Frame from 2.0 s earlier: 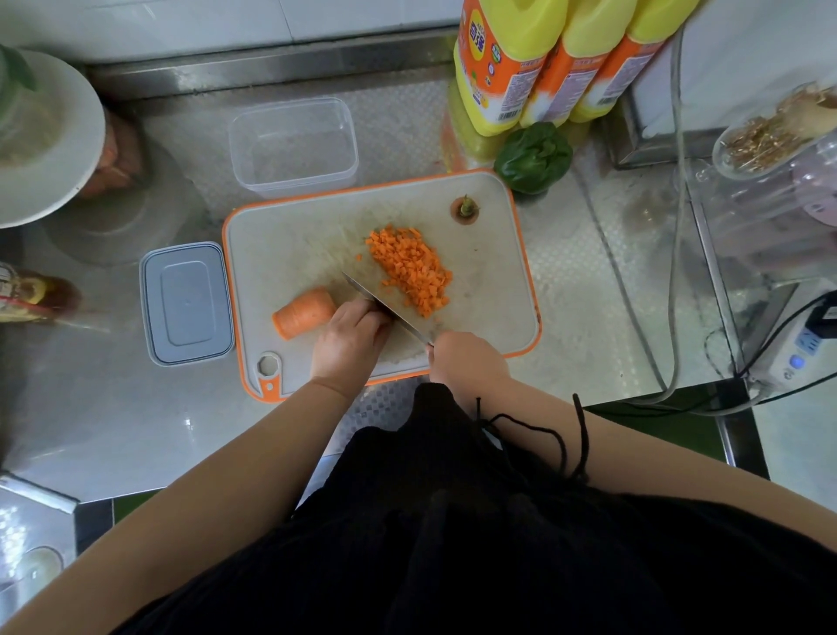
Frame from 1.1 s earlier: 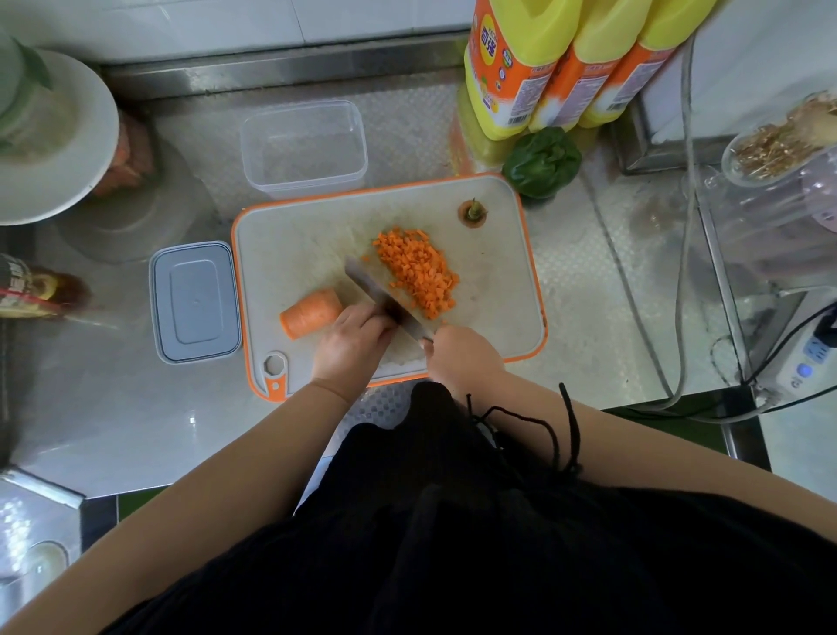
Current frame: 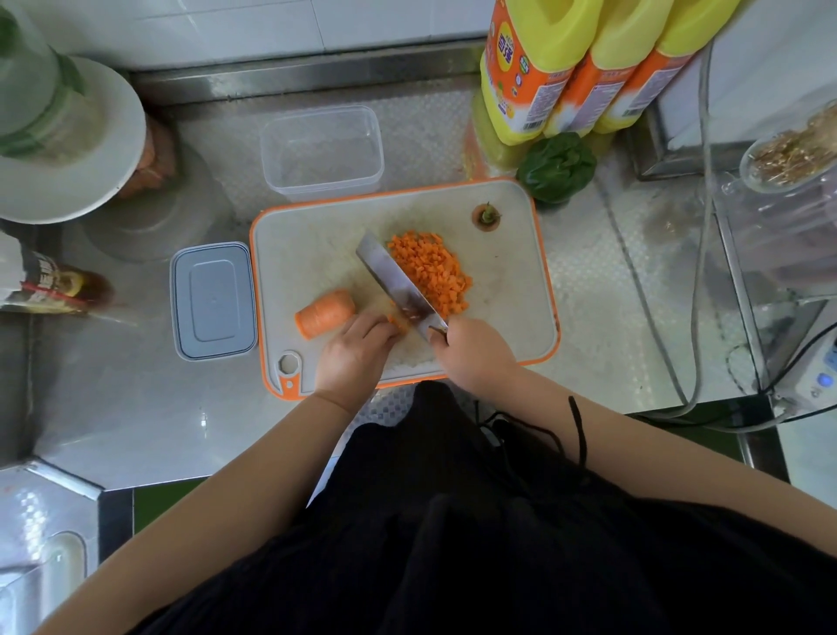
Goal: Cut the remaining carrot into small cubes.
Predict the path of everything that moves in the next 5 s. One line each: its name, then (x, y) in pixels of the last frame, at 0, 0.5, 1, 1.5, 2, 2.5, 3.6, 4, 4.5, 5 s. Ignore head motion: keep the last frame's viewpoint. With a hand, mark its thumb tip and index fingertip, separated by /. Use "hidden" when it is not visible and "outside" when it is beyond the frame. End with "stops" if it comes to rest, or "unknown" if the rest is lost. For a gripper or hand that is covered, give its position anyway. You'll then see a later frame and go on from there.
kitchen cleaver: (402, 287) (383, 305) (389, 297) (376, 300) (380, 301) (383, 288) (381, 292) (375, 294) (411, 260) (400, 299)
bunch of carrot strips: (398, 321) (398, 335) (392, 331) (399, 339) (389, 338) (390, 340) hidden hidden hidden hidden
left hand: (393, 328)/(394, 332) (391, 326)/(391, 329) (382, 331)/(381, 337) (386, 332)/(387, 335) (376, 333)/(377, 337) (378, 339)/(381, 340) (376, 339)/(376, 345) (374, 349)/(378, 346) (371, 349)/(400, 310) (359, 313)/(338, 294)
right hand: (433, 328)/(452, 350) (428, 350)/(431, 360) (422, 335)/(437, 350) (421, 346)/(423, 354) (413, 342)/(426, 359) (403, 331)/(422, 348) (405, 333)/(421, 350) (396, 335)/(412, 349) (418, 307)/(422, 338) (423, 338)/(438, 360)

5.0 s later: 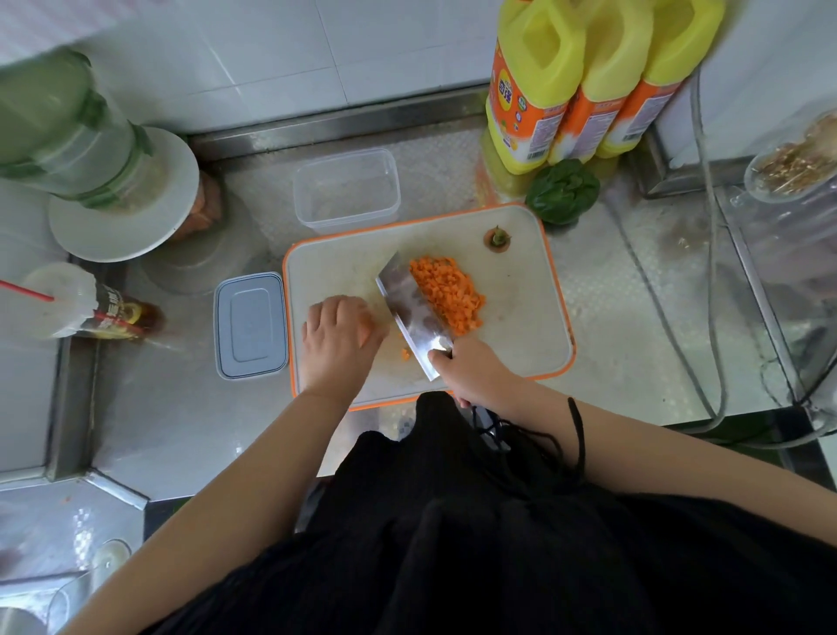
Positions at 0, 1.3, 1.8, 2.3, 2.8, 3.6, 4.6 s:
kitchen cleaver: (416, 316) (437, 295) (431, 296) (465, 308) (484, 294) (453, 270) (400, 321)
large carrot chunk: (360, 326) (359, 337) (359, 337) (358, 337) hidden hidden (393, 344)
pile of diced carrot: (449, 292) (460, 282) (444, 268) (451, 269) (461, 319) (448, 302) (447, 289)
left hand: (379, 331)/(360, 314) (364, 350)/(346, 320) (356, 320)/(348, 264) (433, 317)/(480, 270) (393, 301)/(418, 242) (399, 291)/(410, 272) (390, 340)/(379, 350)
right hand: (438, 352)/(453, 372) (466, 326)/(487, 344) (468, 325)/(492, 304) (488, 339)/(506, 319) (517, 339)/(536, 322) (487, 313)/(508, 300) (444, 353)/(445, 365)

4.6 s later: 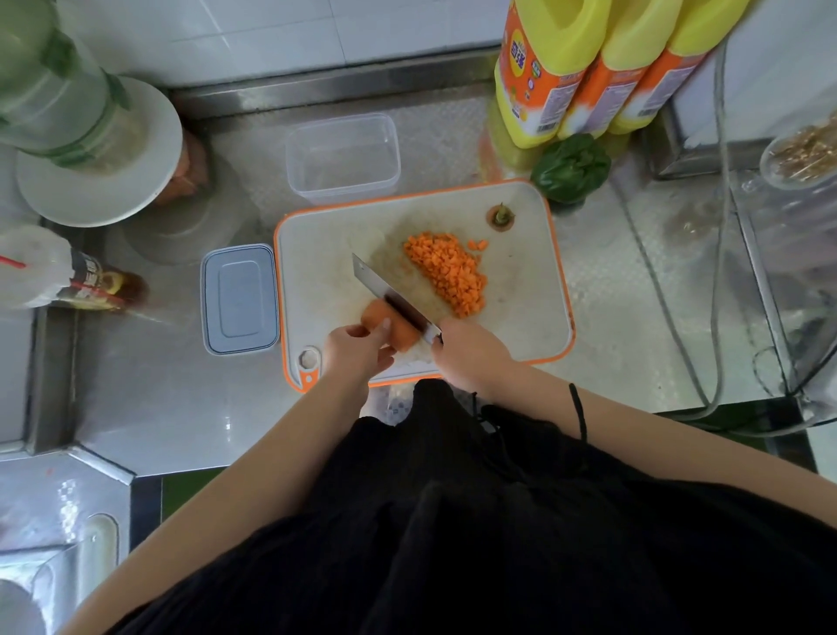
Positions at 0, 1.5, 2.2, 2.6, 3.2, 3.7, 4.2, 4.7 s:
large carrot chunk: (390, 325) (403, 329) (405, 330) (407, 330) (404, 323) (403, 324) (399, 322) (404, 327)
left hand: (386, 320)/(375, 330) (399, 325)/(393, 321) stops
right hand: (442, 335)/(443, 347) (440, 343)/(442, 348) (440, 345)/(438, 352) (458, 351)/(452, 355) (459, 345)/(447, 353) (458, 351)/(453, 358) (451, 342)/(457, 353) (449, 357)/(456, 355)

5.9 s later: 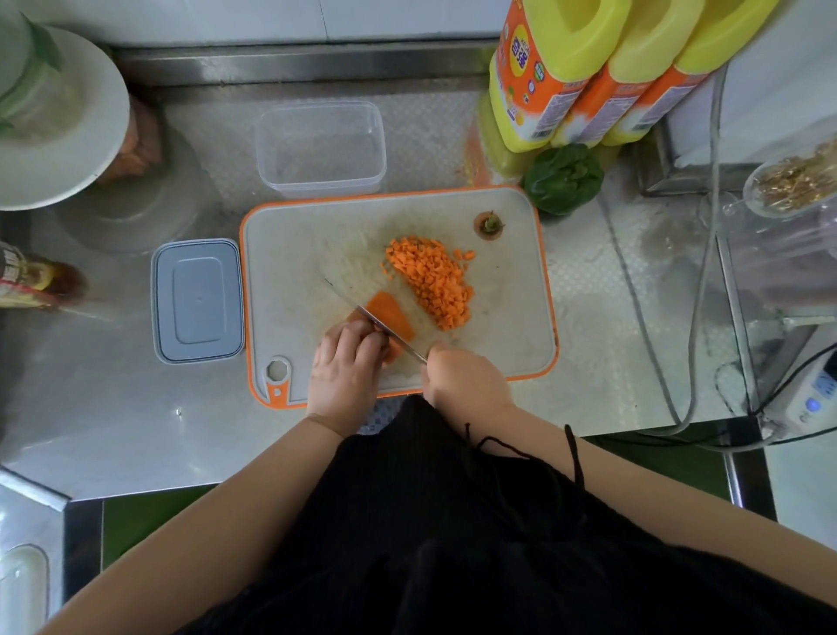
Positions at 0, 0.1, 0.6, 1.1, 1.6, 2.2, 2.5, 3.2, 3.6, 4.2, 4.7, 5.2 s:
kitchen cleaver: (379, 323) (381, 327) (366, 310) (379, 318) (376, 318) (370, 308) (390, 322) (382, 325) (383, 327) (366, 310) stops
right hand: (430, 372)/(435, 370) (435, 377)/(436, 373) (432, 355)/(418, 357) (446, 376)/(441, 384) (435, 371)/(425, 368) (428, 359)/(423, 370) (444, 367)/(448, 383) (426, 376)/(435, 373) (429, 370)/(436, 375) (423, 354)/(420, 357) (422, 356)/(417, 353) (422, 356)/(414, 352)

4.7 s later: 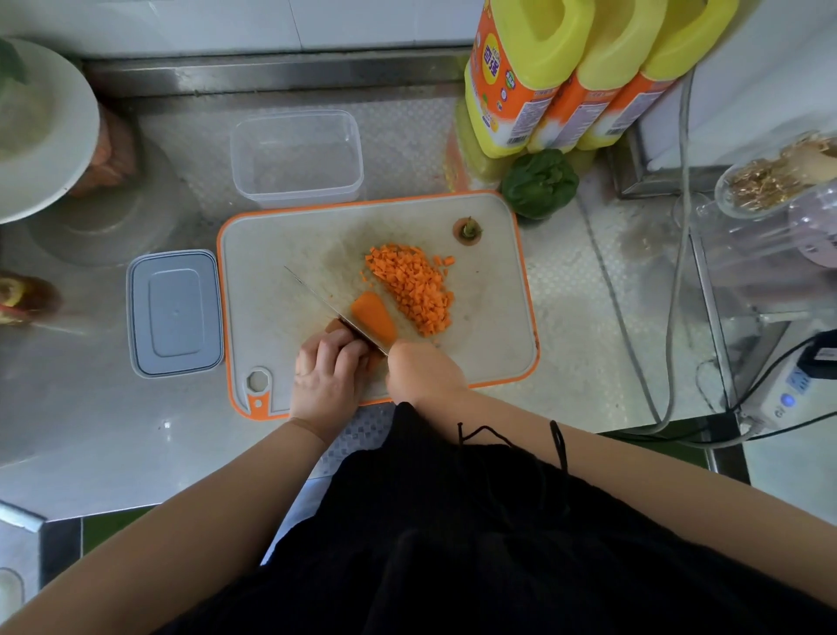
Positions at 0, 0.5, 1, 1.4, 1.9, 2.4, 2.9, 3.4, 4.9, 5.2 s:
kitchen cleaver: (347, 318) (343, 318) (357, 328) (353, 312) (358, 327) (349, 325) (332, 309) (349, 323) (340, 320) (328, 307)
right hand: (403, 363)/(399, 361) (403, 363)/(396, 359) (418, 381)/(410, 373) (409, 361)/(404, 368) (405, 373)/(414, 375) (414, 380)/(413, 386) (395, 355)/(390, 365) (408, 375)/(403, 376) (402, 372)/(396, 367) (386, 354)/(381, 355)

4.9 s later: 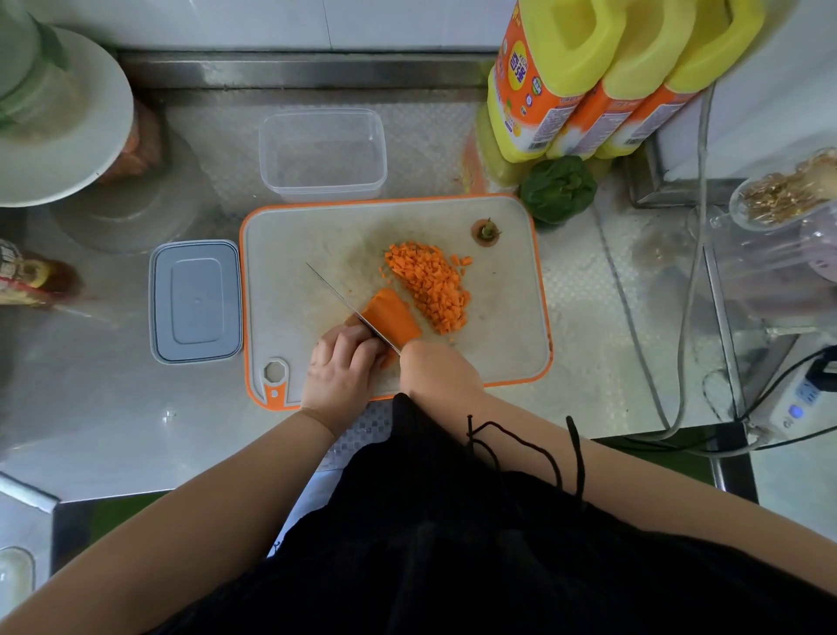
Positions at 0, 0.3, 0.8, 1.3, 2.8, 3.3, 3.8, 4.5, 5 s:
kitchen cleaver: (360, 314) (349, 301) (376, 329) (374, 313) (356, 311) (379, 332) (361, 319) (373, 324) (377, 319)
right hand: (419, 367)/(412, 363) (405, 349)/(399, 351) (425, 385)/(424, 388) (420, 367)/(422, 377) (422, 365)/(414, 362) (432, 389)/(432, 391) (417, 367)/(409, 365) (418, 369)/(421, 362) (418, 366)/(415, 355)

